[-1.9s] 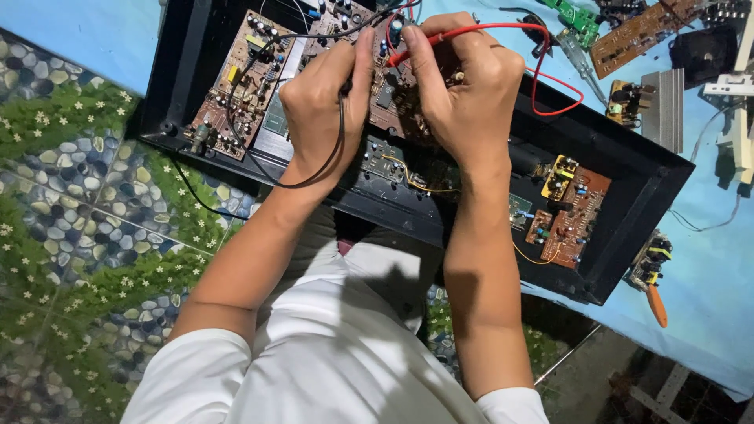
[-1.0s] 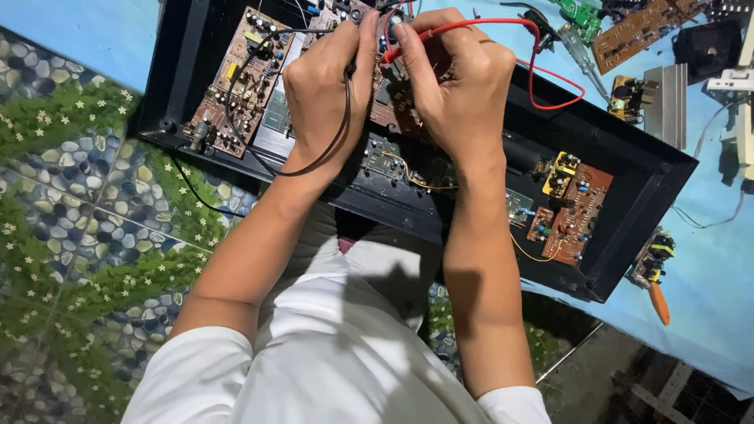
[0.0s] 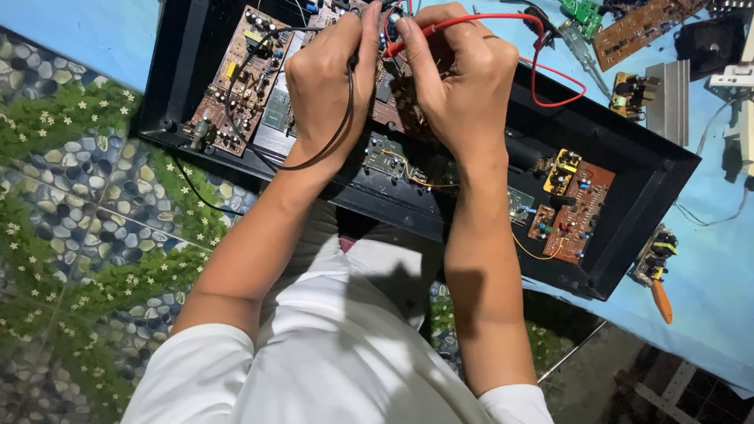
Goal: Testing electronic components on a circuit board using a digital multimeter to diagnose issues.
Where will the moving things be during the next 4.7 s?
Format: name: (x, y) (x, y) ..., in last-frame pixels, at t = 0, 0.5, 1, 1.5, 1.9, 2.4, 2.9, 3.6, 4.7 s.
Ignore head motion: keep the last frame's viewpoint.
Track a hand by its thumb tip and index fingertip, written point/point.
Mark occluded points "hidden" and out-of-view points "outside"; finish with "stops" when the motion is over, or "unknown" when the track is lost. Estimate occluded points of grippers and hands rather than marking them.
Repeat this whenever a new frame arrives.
black multimeter probe: (352, 64) (346, 68) (346, 78) (346, 77) (342, 74) (345, 76) (347, 78) (350, 79) (358, 68)
left hand: (375, 13)/(368, 51) (372, 20)/(368, 52) (368, 31)/(365, 57) (367, 30)/(367, 51) (365, 29)/(367, 49) (366, 28)/(365, 54) (370, 30)/(365, 59) (374, 32)/(371, 56) (378, 24)/(371, 54)

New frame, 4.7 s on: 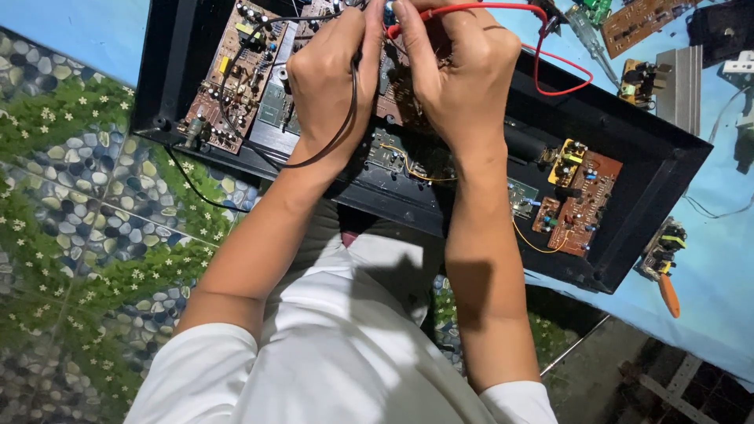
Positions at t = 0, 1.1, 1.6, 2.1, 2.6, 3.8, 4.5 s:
black multimeter probe: (356, 59) (357, 60) (356, 57) (354, 60) (340, 76) stops
left hand: (376, 11)/(369, 43) (379, 12)/(372, 40) (379, 12)/(374, 33) (378, 13)/(369, 44) (364, 24)/(364, 51) (364, 23)/(364, 51) (363, 25)/(369, 28)
right hand: (403, 8)/(416, 2) (398, 13)/(406, 4) (399, 11)/(408, 8) (396, 10)/(404, 10) (397, 10)/(405, 20) (394, 10)/(403, 16) (392, 15)/(399, 16)

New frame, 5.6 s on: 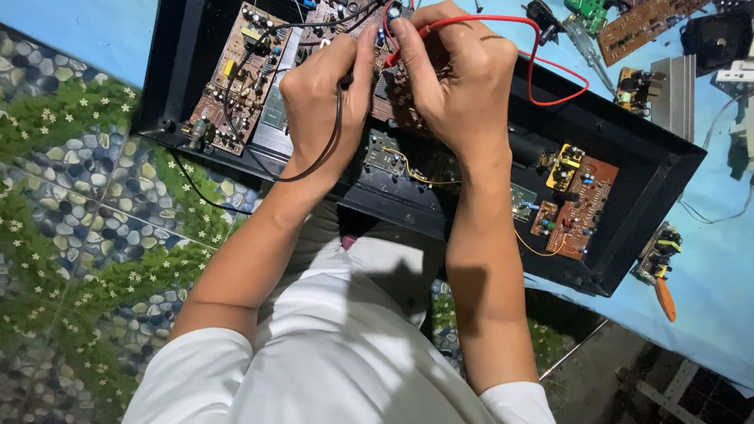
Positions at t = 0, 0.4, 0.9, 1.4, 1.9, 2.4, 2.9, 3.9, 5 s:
red multimeter probe: (422, 33) (418, 33) (413, 37) (412, 37) (414, 37) (410, 39) stops
black multimeter probe: (345, 82) (334, 89) (337, 92) (338, 95) (338, 96) (337, 97) (335, 95) (335, 97) (341, 116)
left hand: (368, 33)/(363, 68) (360, 44)/(349, 84) (361, 44)/(351, 87) (364, 46)/(357, 83) (362, 48)/(354, 84) (363, 49)/(358, 79) (359, 48)/(355, 76) (359, 51)/(355, 78) (363, 60)/(356, 90)
right hand: (400, 21)/(407, 29) (395, 28)/(405, 38) (393, 33)/(404, 41) (392, 32)/(401, 38) (394, 31)/(402, 36) (389, 33)/(401, 34) (389, 35)/(398, 40) (386, 37)/(396, 41) (384, 40)/(397, 44)

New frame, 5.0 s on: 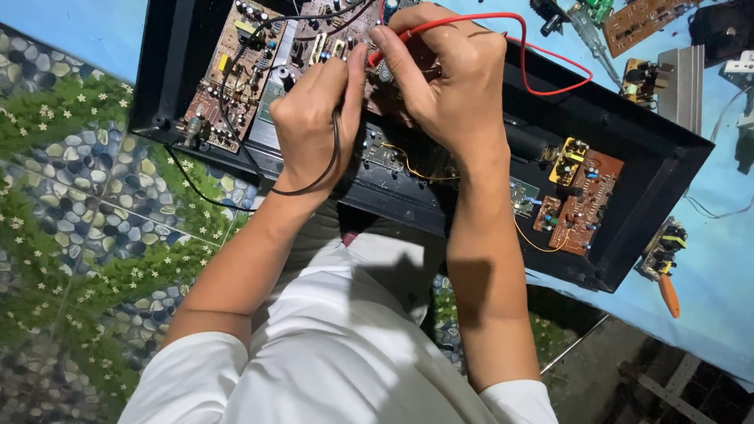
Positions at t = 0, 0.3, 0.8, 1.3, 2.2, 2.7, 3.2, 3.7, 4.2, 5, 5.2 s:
red multimeter probe: (404, 37) (418, 29) (413, 31) (415, 45) (406, 56) (408, 58) (468, 24) (454, 49) (449, 48) (448, 43) (452, 42)
black multimeter probe: (337, 112) (331, 117) (343, 91) (320, 109) (321, 114) (327, 114) (337, 111) (351, 104) (365, 95) stops
left hand: (358, 54)/(352, 84) (358, 47)/(355, 79) (365, 37)/(362, 58) (343, 58)/(339, 95) (350, 64)/(345, 101) (355, 67)/(345, 105) (369, 62)/(360, 109) (381, 54)/(369, 102) (394, 51)/(384, 85) (389, 48)/(373, 87) (390, 46)/(378, 83)
right hand: (379, 32)/(393, 36) (397, 17)/(408, 17) (392, 23)/(400, 23) (391, 46)/(396, 46) (390, 54)/(394, 55) (392, 53)/(396, 53) (453, 10)/(458, 15) (434, 42)/(442, 43) (429, 42)/(439, 45) (429, 37)/(439, 36) (430, 34)/(442, 35)

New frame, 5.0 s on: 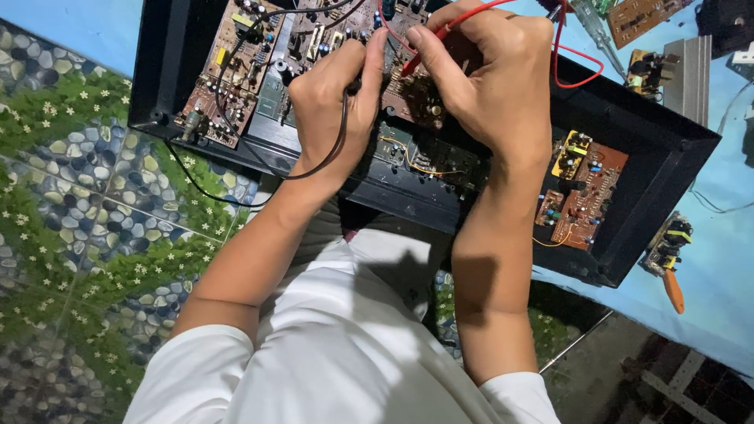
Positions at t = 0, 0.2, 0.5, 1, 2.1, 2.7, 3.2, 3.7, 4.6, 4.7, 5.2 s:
red multimeter probe: (439, 34) (444, 33) (438, 33) (443, 33) (452, 30) (454, 31) (454, 35) (454, 34) (453, 32) stops
black multimeter probe: (352, 87) (354, 85) (355, 83) (355, 83) (366, 77) (361, 80) (368, 83) (373, 83) (363, 81) stops
left hand: (380, 40)/(367, 80) (381, 38)/(372, 75) (382, 37)/(372, 74) (382, 38)/(371, 77) (393, 31)/(381, 70) (393, 34)/(380, 73) (396, 40)/(390, 73) (403, 42)/(393, 76) (392, 38)/(379, 74) (390, 38)/(374, 79) (389, 39)/(376, 80)
right hand: (420, 29)/(431, 27) (422, 26)/(433, 27) (419, 27)/(429, 25) (420, 26)/(435, 22) (429, 19)/(440, 21) (434, 21)/(446, 23) (432, 25)/(444, 26) (433, 26)/(446, 27) (430, 25)/(441, 27) (427, 27)/(439, 27) (424, 29)/(438, 27)

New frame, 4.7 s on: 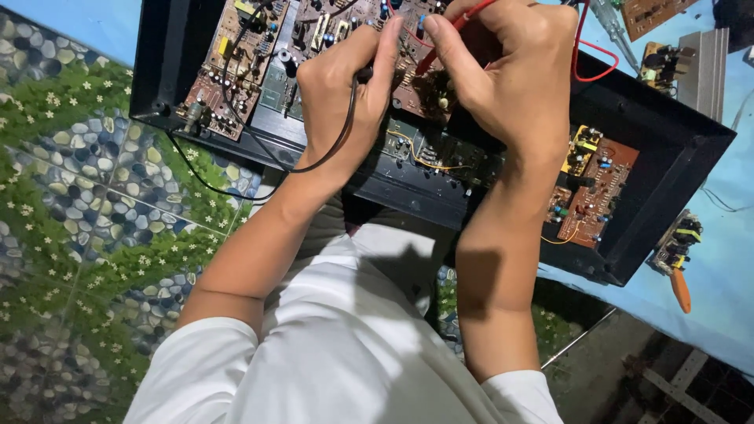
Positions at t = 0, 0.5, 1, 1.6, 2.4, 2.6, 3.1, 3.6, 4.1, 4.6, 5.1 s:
red multimeter probe: (456, 26) (453, 25) (453, 25) (452, 23) (452, 26) (450, 28) (449, 29) (463, 38) (462, 68) (469, 70) (471, 69)
black multimeter probe: (363, 74) (364, 73) (361, 76) (362, 74) (362, 75) (360, 77) (361, 78) (365, 86) (369, 97) stops
left hand: (393, 28)/(377, 71) (393, 30)/(379, 72) (393, 29)/(379, 71) (394, 30)/(381, 68) (393, 31)/(376, 73) (392, 32)/(379, 70) (392, 34)/(380, 71) (400, 45)/(382, 88) (400, 58)/(382, 98) (405, 61)/(391, 97) (405, 62)/(386, 98)
right hand: (433, 17)/(445, 17) (429, 19)/(444, 17) (430, 20)/(445, 18) (429, 20)/(446, 20) (429, 21)/(442, 20) (426, 23)/(438, 24) (423, 22)/(437, 27) (441, 38)/(452, 39) (444, 62)/(454, 61) (454, 59)/(462, 68) (455, 59)/(465, 66)

